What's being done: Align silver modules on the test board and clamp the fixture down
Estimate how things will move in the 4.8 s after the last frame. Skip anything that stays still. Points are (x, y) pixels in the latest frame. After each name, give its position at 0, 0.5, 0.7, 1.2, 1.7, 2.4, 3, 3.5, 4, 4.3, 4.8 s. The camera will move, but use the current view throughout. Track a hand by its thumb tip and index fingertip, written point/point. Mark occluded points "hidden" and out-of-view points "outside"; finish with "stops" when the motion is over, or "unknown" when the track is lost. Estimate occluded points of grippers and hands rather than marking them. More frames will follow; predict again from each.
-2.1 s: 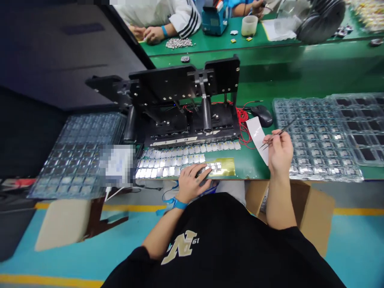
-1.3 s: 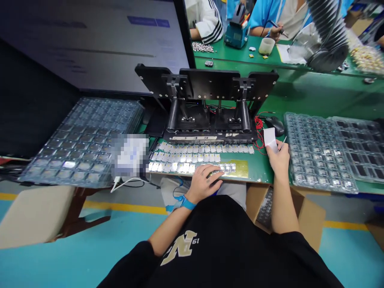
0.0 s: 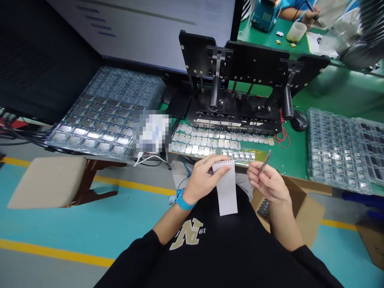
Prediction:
white sticker sheet: (226, 188) (225, 192) (226, 193) (229, 189) (232, 191) (233, 193) (229, 189) stops
metal tweezers: (264, 164) (269, 152) (242, 158) (246, 164) (250, 168) (254, 170) (274, 150) (261, 158) (261, 160) (260, 159) (257, 157)
left hand: (228, 166)/(230, 160) (228, 172)/(229, 167) (231, 173)/(228, 167) (228, 171)/(228, 169) (232, 172)/(232, 172) (235, 174)/(233, 175) (232, 169)/(227, 173) (235, 173)/(232, 174) stops
right hand: (260, 177)/(252, 165) (259, 159)/(256, 162) (234, 172)/(233, 166) (233, 170)/(230, 164) (234, 171)/(232, 170) (235, 171)/(235, 174) (261, 162)/(256, 151) (241, 164)/(253, 160) (242, 162)/(253, 163) stops

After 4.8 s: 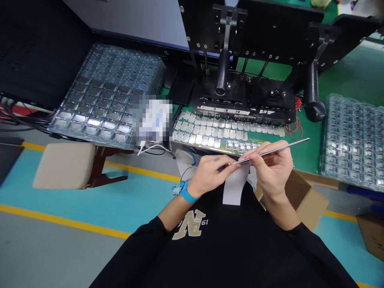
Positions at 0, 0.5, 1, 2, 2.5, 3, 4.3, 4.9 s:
white sticker sheet: (235, 184) (221, 177) (219, 174) (219, 174) (221, 172) (229, 178) (225, 169) (226, 170)
metal tweezers: (269, 151) (255, 129) (252, 130) (248, 134) (256, 137) (262, 154) (262, 130) (257, 132)
left hand: (241, 165)/(237, 167) (231, 160)/(230, 158) (230, 158)/(229, 158) (230, 158)/(230, 157) (231, 159)/(230, 157) (236, 163)/(234, 163) (236, 161)/(234, 159) (236, 160)/(234, 159)
right hand: (249, 154)/(262, 155) (241, 130)/(250, 131) (238, 132)/(247, 133) (238, 135)/(245, 135) (244, 137)/(252, 136) (246, 155)/(256, 155) (248, 130)/(255, 132) (245, 132)/(252, 134)

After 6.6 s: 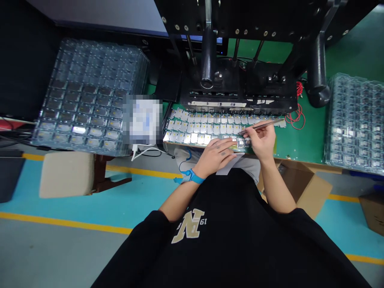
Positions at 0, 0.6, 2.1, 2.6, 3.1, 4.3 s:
white sticker sheet: (227, 166) (236, 178) (232, 176) stops
metal tweezers: (260, 126) (270, 149) (268, 127) (266, 128) (266, 130) (260, 133)
left hand: (236, 156)/(234, 155) (241, 163)/(239, 164) (242, 158)/(240, 158) stops
right hand: (246, 129)/(254, 128) (255, 152)/(264, 151) (254, 128)/(261, 130) (251, 129)/(258, 131) (250, 132)/(257, 133) (251, 134)/(256, 135)

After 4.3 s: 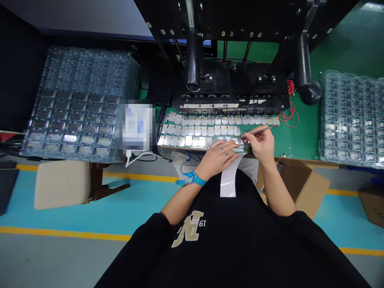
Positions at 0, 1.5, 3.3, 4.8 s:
metal tweezers: (254, 133) (273, 153) (266, 127) (261, 133)
left hand: (238, 156)/(237, 156) (241, 162)/(239, 163) (247, 158)/(244, 157) (247, 157)/(246, 155)
right hand: (245, 134)/(251, 134) (258, 155)/(266, 154) (252, 128)/(258, 130) (250, 135)/(255, 135)

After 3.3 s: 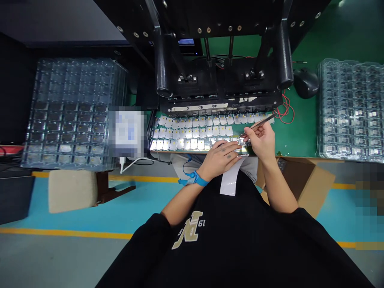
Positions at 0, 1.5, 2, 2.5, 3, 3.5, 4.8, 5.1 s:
white sticker sheet: (229, 177) (229, 177) (232, 177) (234, 183) (234, 183) (235, 179) stops
metal tweezers: (259, 126) (254, 132) (278, 141) (275, 156) (273, 157) (279, 125) (262, 129) (265, 133)
left hand: (241, 158)/(238, 157) (240, 157)/(240, 155) (237, 158)/(239, 156) (237, 164)/(237, 165) (237, 163)/(237, 165) (244, 160)/(242, 158) stops
right hand: (243, 128)/(251, 129) (243, 134)/(248, 134) (262, 139)/(269, 141) (257, 158)/(267, 157) (256, 159)/(266, 158) (263, 125)/(271, 126) (250, 129)/(258, 130) (250, 134)/(254, 135)

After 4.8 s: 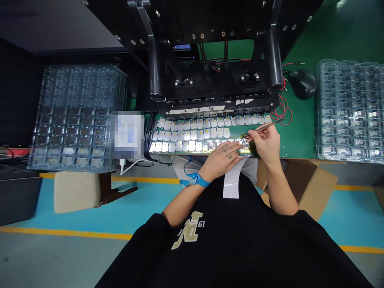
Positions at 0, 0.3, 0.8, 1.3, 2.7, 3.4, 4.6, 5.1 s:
metal tweezers: (259, 130) (262, 134) (262, 134) (263, 134) (265, 160) (275, 125) (269, 131) (272, 134)
left hand: (242, 159)/(240, 157) (242, 159)/(240, 158) (242, 159)/(240, 157) (242, 158)/(241, 157) (232, 164)/(231, 165) (250, 162)/(245, 160) stops
right hand: (247, 131)/(256, 131) (247, 136)/(251, 137) (247, 137)/(252, 136) (247, 137)/(253, 136) (249, 159)/(260, 160) (261, 124)/(269, 126) (255, 133)/(261, 134) (256, 136)/(262, 134)

